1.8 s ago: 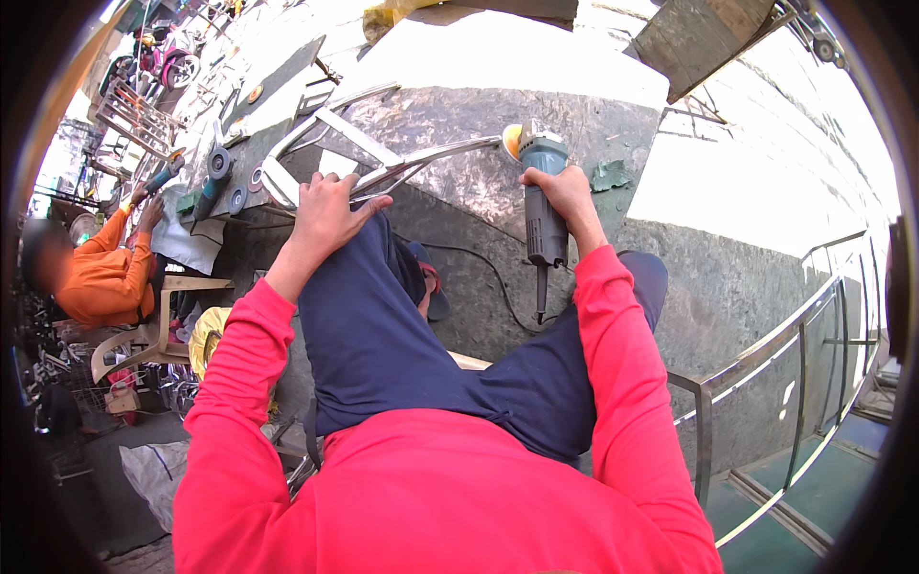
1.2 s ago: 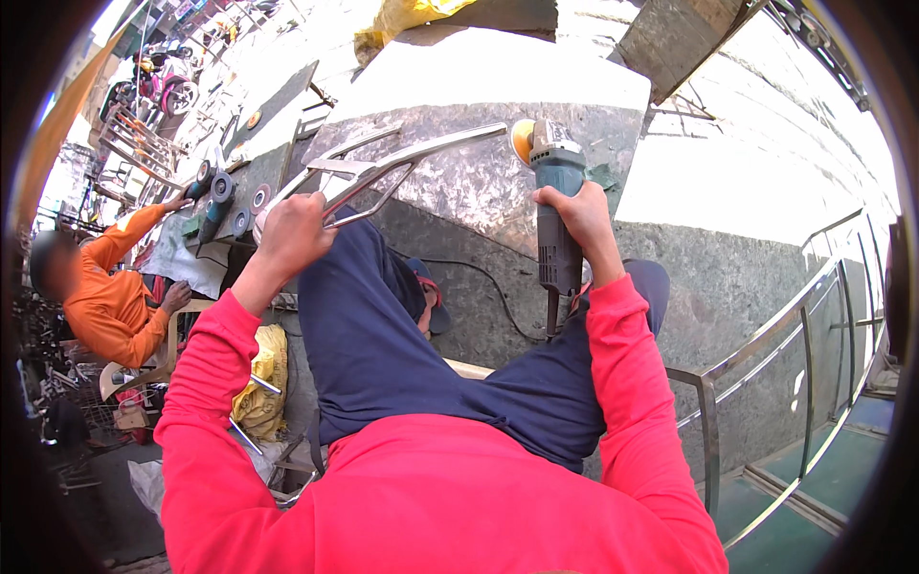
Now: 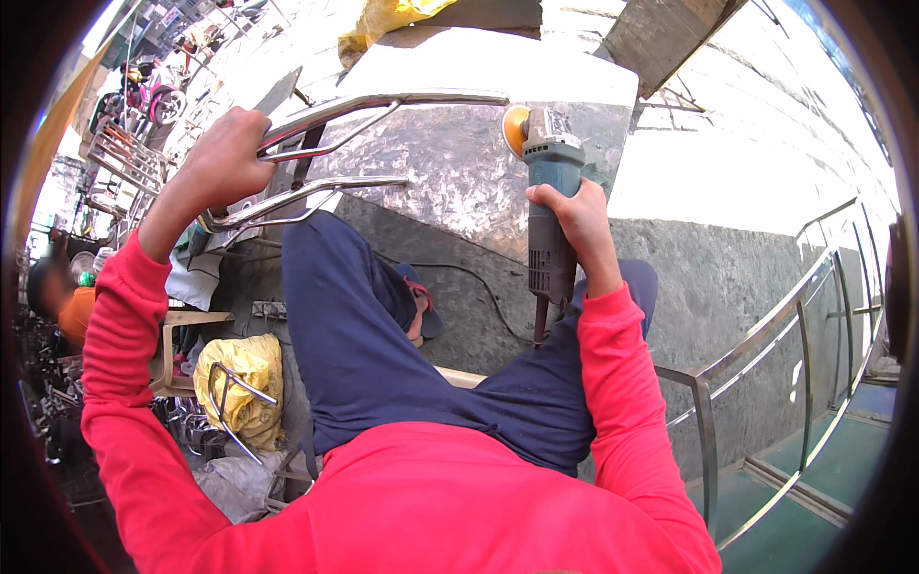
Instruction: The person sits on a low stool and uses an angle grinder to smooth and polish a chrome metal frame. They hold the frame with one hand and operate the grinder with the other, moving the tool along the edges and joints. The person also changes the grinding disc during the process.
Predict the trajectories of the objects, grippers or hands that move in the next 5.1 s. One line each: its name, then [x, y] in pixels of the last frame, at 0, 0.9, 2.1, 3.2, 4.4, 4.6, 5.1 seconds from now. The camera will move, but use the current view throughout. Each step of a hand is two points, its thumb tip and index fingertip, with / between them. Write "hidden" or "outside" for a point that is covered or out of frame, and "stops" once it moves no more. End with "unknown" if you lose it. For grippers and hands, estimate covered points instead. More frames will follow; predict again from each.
chrome tubular metal frame: [313, 141] [357, 178] [388, 180] [395, 212] [391, 197] stops
teal and black angle grinder: [551, 204] [590, 211] [590, 211] [578, 227] [583, 237] [573, 235] [569, 232]
left hand: [260, 155]/[249, 148] [282, 250]/[271, 240] [330, 251]/[318, 249] [376, 256]/[369, 255] [408, 263]/[386, 267] [404, 263]/[388, 259] [397, 257]/[383, 254]
right hand: [537, 190]/[544, 195] [578, 197]/[583, 198] [578, 195]/[586, 195] [562, 219]/[577, 211] [565, 227]/[588, 230] [554, 225]/[583, 234] [550, 220]/[578, 229]

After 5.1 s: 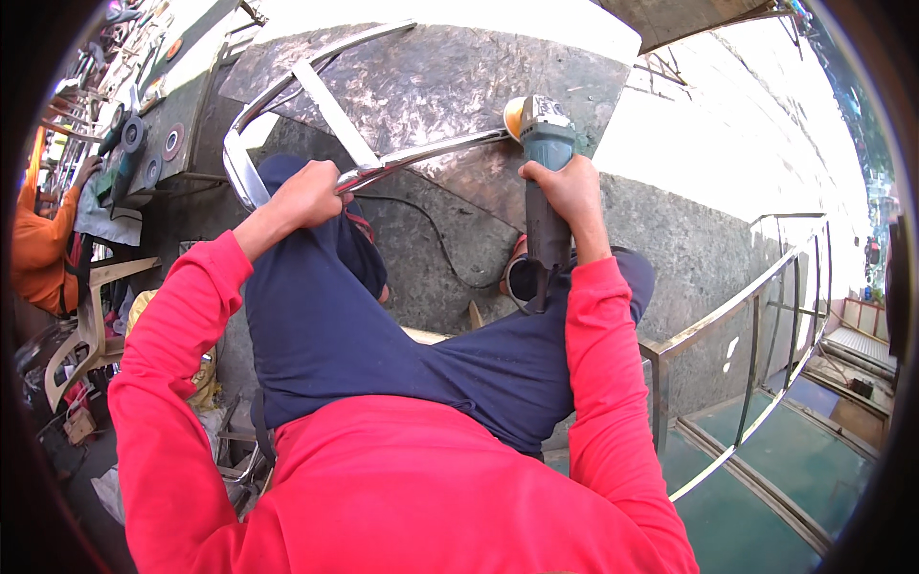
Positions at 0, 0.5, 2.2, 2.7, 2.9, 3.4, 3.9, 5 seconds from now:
chrome tubular metal frame: [337, 118] [297, 125] [299, 133] [319, 143] [321, 147] [347, 181] [379, 253] [380, 262]
teal and black angle grinder: [547, 184] [530, 181] [504, 174] [506, 180] [461, 205] [451, 213] [450, 194] [487, 174]
left hand: [344, 194]/[327, 190] [302, 199]/[294, 202] [301, 211]/[301, 198] [307, 206]/[305, 194] [308, 205]/[306, 199] [311, 207]/[313, 190] [308, 194]/[306, 196] [301, 201]/[302, 194]
right hand: [529, 168]/[557, 181] [509, 166]/[539, 178] [474, 167]/[506, 168] [475, 174]/[510, 173] [446, 202]/[478, 187] [432, 212]/[466, 196] [434, 218]/[467, 197] [466, 170]/[500, 173]

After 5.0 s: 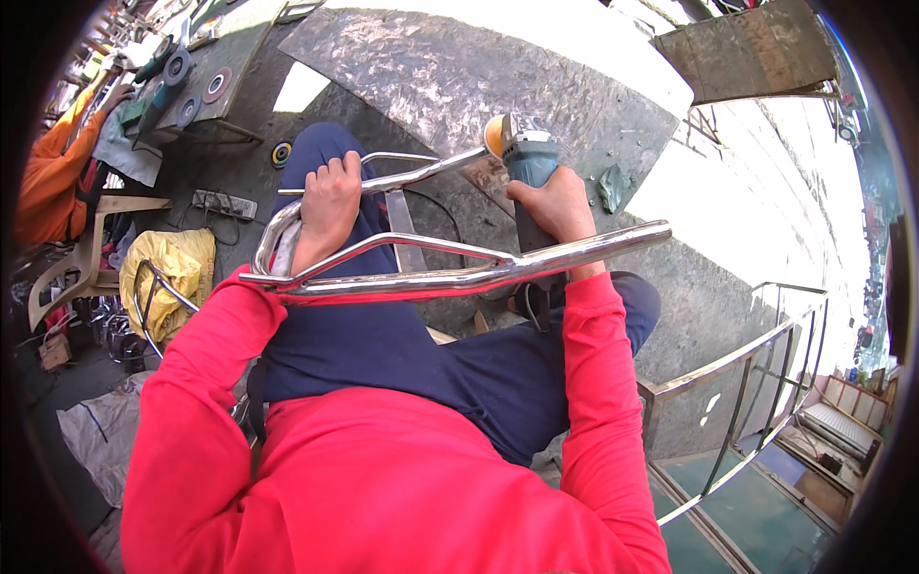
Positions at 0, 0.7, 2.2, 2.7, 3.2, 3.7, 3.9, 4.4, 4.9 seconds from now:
chrome tubular metal frame: [409, 255] [391, 234] [353, 101] [385, 84] [387, 100] [419, 119] [426, 117] [419, 114] [407, 99]
teal and black angle grinder: [534, 194] [528, 183] [631, 222] stops
left hand: [342, 177]/[346, 170] [342, 176]/[343, 167] [358, 154]/[333, 138] [351, 145]/[329, 140] [356, 145]/[315, 126] [561, 114]/[538, 94] [569, 105]/[544, 99] [557, 96]/[539, 77] [558, 137]/[541, 114]
right hand: [516, 186]/[545, 195] [507, 188]/[536, 195] [630, 199]/[629, 216] [630, 199]/[629, 216] [629, 198]/[627, 215] stops

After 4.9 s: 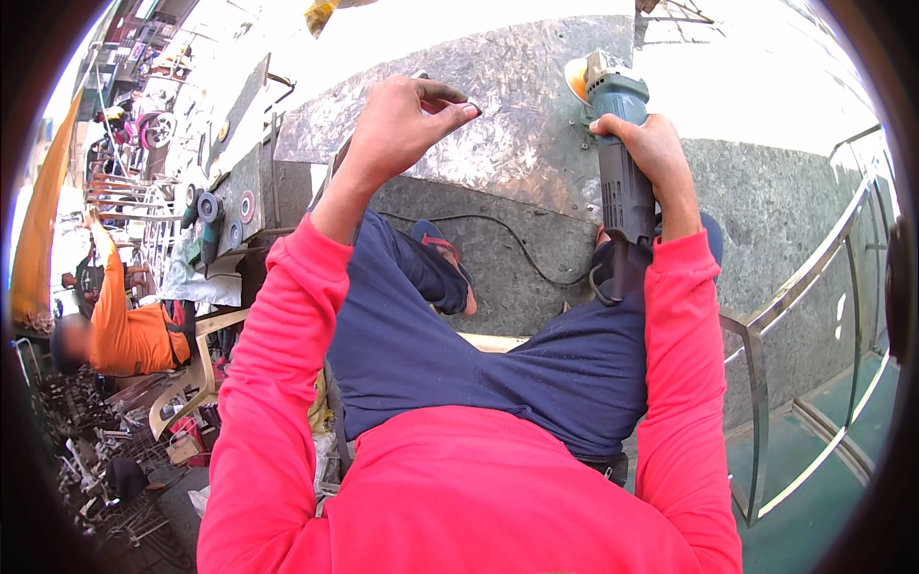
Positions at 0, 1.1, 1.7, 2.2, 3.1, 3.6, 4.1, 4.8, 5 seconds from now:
chrome tubular metal frame: [342, 161] [339, 209] [405, 245] [405, 245] [343, 201] [342, 210] stops
teal and black angle grinder: [620, 143] [617, 144] [616, 146] [613, 146] [613, 149] [617, 144] [624, 138] [621, 149] [602, 145]
left hand: [474, 110]/[458, 100] [520, 225]/[508, 206] [476, 102]/[456, 96] [473, 95]/[460, 93] [507, 245]/[501, 223] [581, 246]/[571, 235] [625, 201]/[644, 226] [650, 230]/[648, 233] [628, 228]/[617, 230]
right hand: [600, 127]/[620, 145] [596, 131]/[615, 146] [592, 130]/[616, 145] [588, 129]/[615, 145] [588, 132]/[615, 146] [596, 127]/[613, 140] [609, 116]/[617, 122] [609, 123]/[607, 144] [599, 125]/[592, 138]

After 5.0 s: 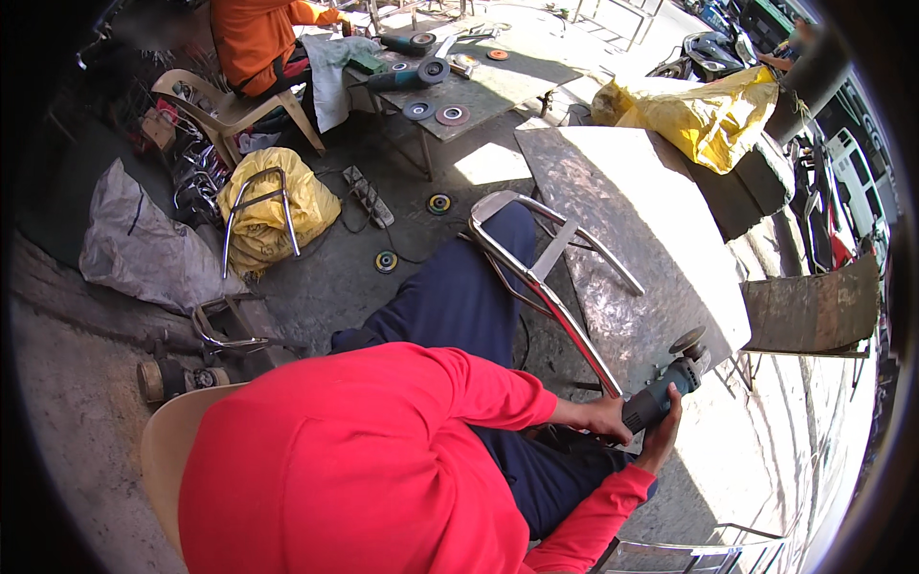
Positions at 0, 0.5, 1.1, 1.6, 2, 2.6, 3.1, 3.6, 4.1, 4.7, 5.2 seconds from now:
chrome tubular metal frame: [553, 253] [553, 253] [553, 253] [553, 253] [553, 253] [561, 242] [619, 185] [605, 183] stops
teal and black angle grinder: [661, 393] [640, 364] [631, 365] stops
grey grinding disc with green and yellow label: [419, 110] [419, 110] [419, 110] [419, 110] [419, 110] [419, 110] [419, 110] [419, 110] [420, 113] [424, 137] [573, 228]
left hand: [628, 439]/[618, 434] [625, 401]/[610, 392] [605, 406]/[594, 388] [610, 409]/[602, 378] [553, 397]/[557, 370] [534, 272]/[556, 229] [596, 209]/[608, 172] [570, 176]/[564, 161] [419, 127]/[414, 114] [424, 134]/[421, 139] [578, 239]/[572, 235]
right hand: [674, 386]/[659, 384] [641, 376]/[631, 382] [613, 374]/[613, 391] [622, 371]/[619, 391] [632, 378]/[627, 389] [639, 382]/[633, 391] [640, 379]/[637, 388] [649, 399]/[641, 407] [665, 409]/[657, 419] [668, 409]/[661, 417] [679, 396]/[673, 401]

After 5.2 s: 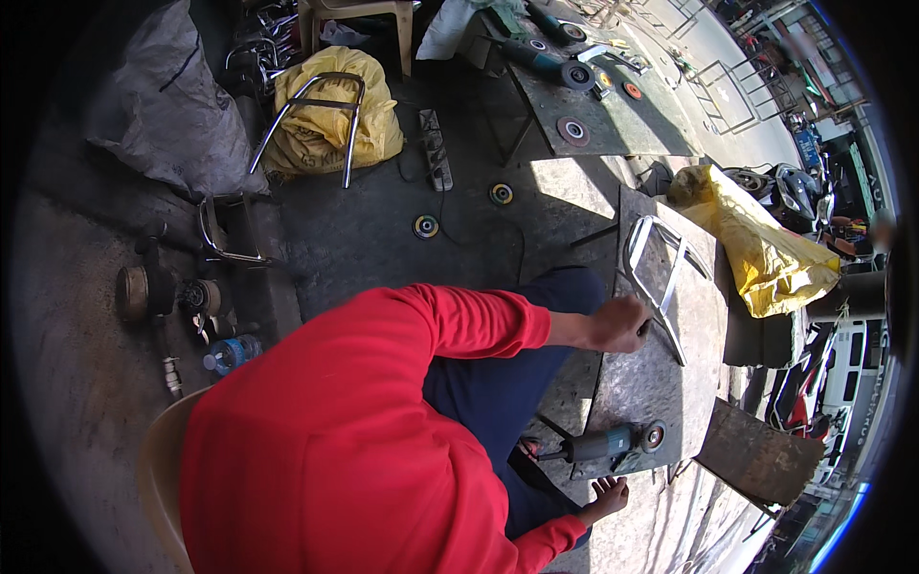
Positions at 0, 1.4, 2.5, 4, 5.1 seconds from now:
grey grinding disc with green and yellow label: [643, 329] [669, 433] stops
left hand: [637, 334]/[633, 326] [628, 372]/[626, 363] [615, 438]/[630, 414] [612, 452]/[631, 420] [612, 451]/[630, 423]
right hand: [628, 477]/[620, 477] [639, 459]/[627, 457] [652, 421]/[653, 429] [658, 443]/[639, 445] [657, 441]/[648, 447]

